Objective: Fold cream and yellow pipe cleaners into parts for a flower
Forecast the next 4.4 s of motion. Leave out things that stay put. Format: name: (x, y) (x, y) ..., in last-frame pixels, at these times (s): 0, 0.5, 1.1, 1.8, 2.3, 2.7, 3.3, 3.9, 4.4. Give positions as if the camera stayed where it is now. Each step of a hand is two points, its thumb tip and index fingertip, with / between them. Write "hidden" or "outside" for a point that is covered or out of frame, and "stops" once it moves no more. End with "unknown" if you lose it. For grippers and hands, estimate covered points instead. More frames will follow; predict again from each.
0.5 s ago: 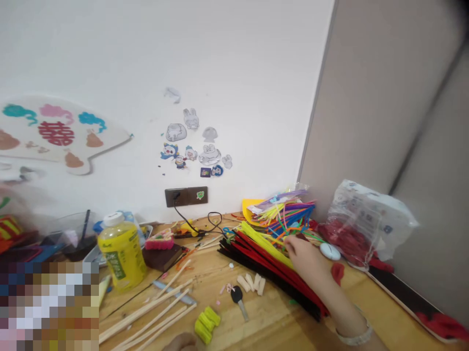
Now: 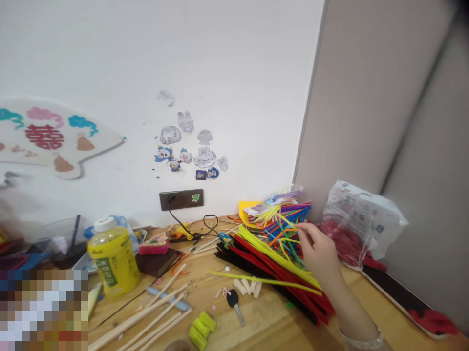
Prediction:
yellow pipe cleaner: (287, 222) (189, 317) outside outside outside outside outside outside outside
right hand: (295, 233)/(288, 233) (236, 325)/(223, 341) outside outside outside (250, 321)/outside outside outside outside

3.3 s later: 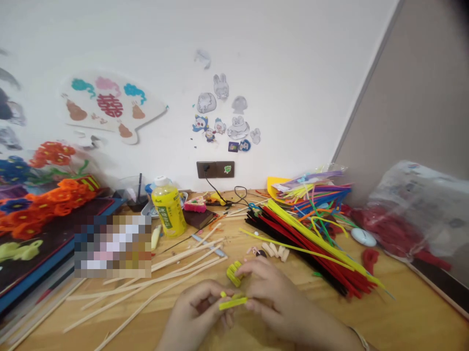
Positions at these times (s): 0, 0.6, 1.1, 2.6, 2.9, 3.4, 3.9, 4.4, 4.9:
yellow pipe cleaner: (234, 303) (241, 317) (237, 314) (248, 326) (245, 320) (226, 288) (226, 276) (223, 272) (223, 269)
left hand: (237, 299)/(231, 304) (239, 307)/(233, 312) (232, 294)/(230, 300) (238, 294)/(231, 305) (239, 293)/(236, 308) (212, 273)/(212, 285) (204, 273)/(206, 285) (196, 266)/(199, 276) (195, 264)/(196, 277)
right hand: (245, 306)/(242, 314) (245, 325)/outside (240, 321)/outside (234, 305)/(234, 328) (233, 306)/(237, 327) (240, 288)/(247, 312) (253, 268)/(258, 282) (255, 265)/(260, 284) (254, 260)/(253, 276)

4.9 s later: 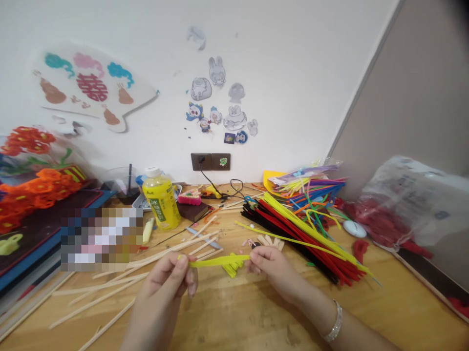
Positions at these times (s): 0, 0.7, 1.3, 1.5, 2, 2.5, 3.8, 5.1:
yellow pipe cleaner: (218, 261) (222, 258) (223, 259) (224, 259) (239, 265) (247, 270) (239, 304) (248, 290)
left hand: (189, 258)/(190, 270) (191, 260)/(190, 275) (194, 261)/(194, 273) (196, 260)/(196, 272) (212, 264)/(207, 277) (221, 270)/(220, 276) (243, 298)/(231, 319) (234, 301)/(228, 323)
right hand: (249, 252)/(248, 267) (253, 250)/(257, 262) (252, 247)/(257, 262) (254, 244)/(255, 259) (255, 262)/(250, 257) (262, 267)/(255, 271) (242, 310)/(264, 319) (237, 300)/(235, 289)

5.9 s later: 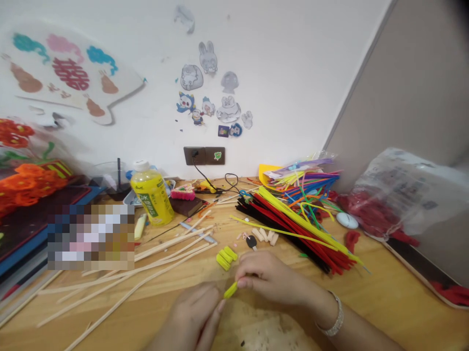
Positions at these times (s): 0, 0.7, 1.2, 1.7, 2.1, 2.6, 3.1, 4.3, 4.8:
yellow pipe cleaner: (232, 290) (233, 280) (232, 279) (232, 277) (232, 276) (230, 271) (237, 308) (233, 264) (232, 279)
left hand: (223, 301)/(220, 325) (220, 294)/(217, 318) (220, 295)/(217, 319) (218, 291)/(216, 315) (218, 293)/(216, 317) (220, 283)/(214, 309) (228, 289)/(225, 313) (226, 279)/(225, 297) (226, 277)/(231, 299)
right hand: (234, 285)/(235, 293) (240, 270)/(241, 278) (241, 266)/(245, 282) (243, 264)/(244, 280) (244, 262)/(248, 279) (245, 262)/(236, 272) (242, 309)/(222, 327) (235, 260)/(223, 263) (238, 281)/(222, 283)

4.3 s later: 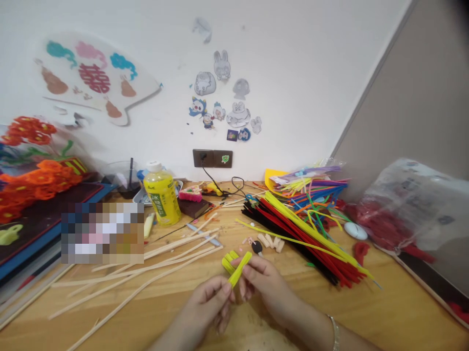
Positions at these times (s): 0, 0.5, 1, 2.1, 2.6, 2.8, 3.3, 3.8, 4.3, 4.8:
yellow pipe cleaner: (240, 269) (240, 284) (241, 285) (230, 305) (234, 301) (233, 299) (235, 299) (238, 296) (235, 285) (234, 291)
left hand: (233, 284)/(231, 302) (234, 282)/(238, 305) (234, 284)/(228, 302) (237, 290)/(231, 306) (236, 291)/(227, 308) (234, 289)/(227, 313) (239, 294)/(232, 316) (235, 296)/(231, 316) (227, 290)/(229, 306) (227, 292)/(230, 311)
right hand: (242, 265)/(230, 267) (247, 286)/(229, 287) (250, 285)/(237, 298) (235, 325)/(232, 324) (239, 311)/(240, 315) (239, 306)/(245, 313) (237, 304)/(251, 314) (236, 303)/(242, 310) (235, 293)/(231, 280) (236, 294)/(237, 301)

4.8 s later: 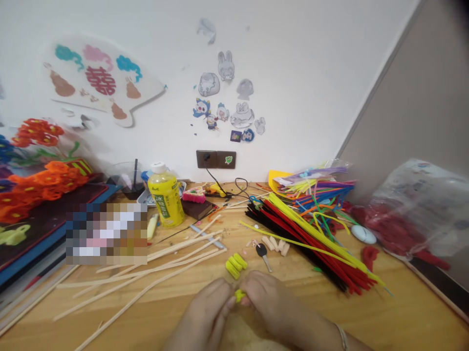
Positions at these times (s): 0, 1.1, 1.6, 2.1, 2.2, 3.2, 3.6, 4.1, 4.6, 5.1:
yellow pipe cleaner: (239, 295) (242, 301) (242, 307) (241, 297) (240, 298) (244, 255) (239, 254) (237, 259) (230, 265) (230, 281)
bunch of folded yellow pipe cleaners: (236, 265) (236, 265) (236, 265) (236, 265) (236, 265) (236, 265) (234, 262) (233, 264) (229, 270) (227, 283)
left hand: (232, 297)/(235, 316) (237, 303)/(233, 328) (241, 309)/(235, 331) (228, 301)/(226, 313) (228, 300)/(227, 316) (226, 291)/(236, 277) (227, 295)/(238, 277) (229, 288)/(235, 271) (230, 276)/(233, 277) (231, 291)/(230, 262)
right hand: (242, 299)/(242, 306) (242, 309)/(245, 317) (245, 309)/(256, 325) (243, 307)/(244, 300) (243, 304)/(246, 304) (251, 260)/(250, 258) (246, 264)/(244, 260) (244, 264)/(239, 263) (235, 278)/(235, 279) (238, 289)/(230, 285)

